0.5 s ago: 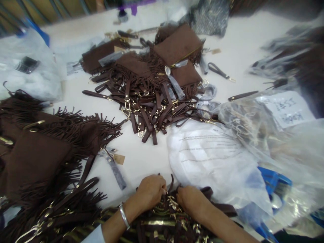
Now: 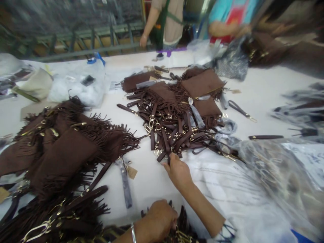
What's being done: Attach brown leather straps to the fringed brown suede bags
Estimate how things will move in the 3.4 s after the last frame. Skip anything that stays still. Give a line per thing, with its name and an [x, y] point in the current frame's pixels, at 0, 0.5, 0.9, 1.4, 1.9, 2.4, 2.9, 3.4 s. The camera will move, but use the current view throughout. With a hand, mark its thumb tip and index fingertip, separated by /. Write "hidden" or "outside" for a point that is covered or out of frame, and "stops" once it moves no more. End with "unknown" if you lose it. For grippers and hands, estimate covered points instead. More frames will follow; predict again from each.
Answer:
brown leather strap with gold clasp: [169, 159] [158, 178] [154, 181] [158, 180] [187, 221] [204, 233] [214, 237] [217, 237]
left hand: [171, 226]/[171, 227] [174, 224]/[175, 224] [172, 229]/[170, 229] [172, 224]/[173, 224] [173, 221]/[173, 225] [174, 219]/[173, 224] [173, 216]/[171, 222] [174, 219]/[172, 226]
right hand: [168, 163]/[170, 161] [171, 195]/[156, 179] [164, 179]/[162, 177] [148, 179]/[146, 178] [182, 209]/[182, 216] [187, 225]/[185, 228] [184, 223]/[182, 226] [191, 237]/[186, 239]

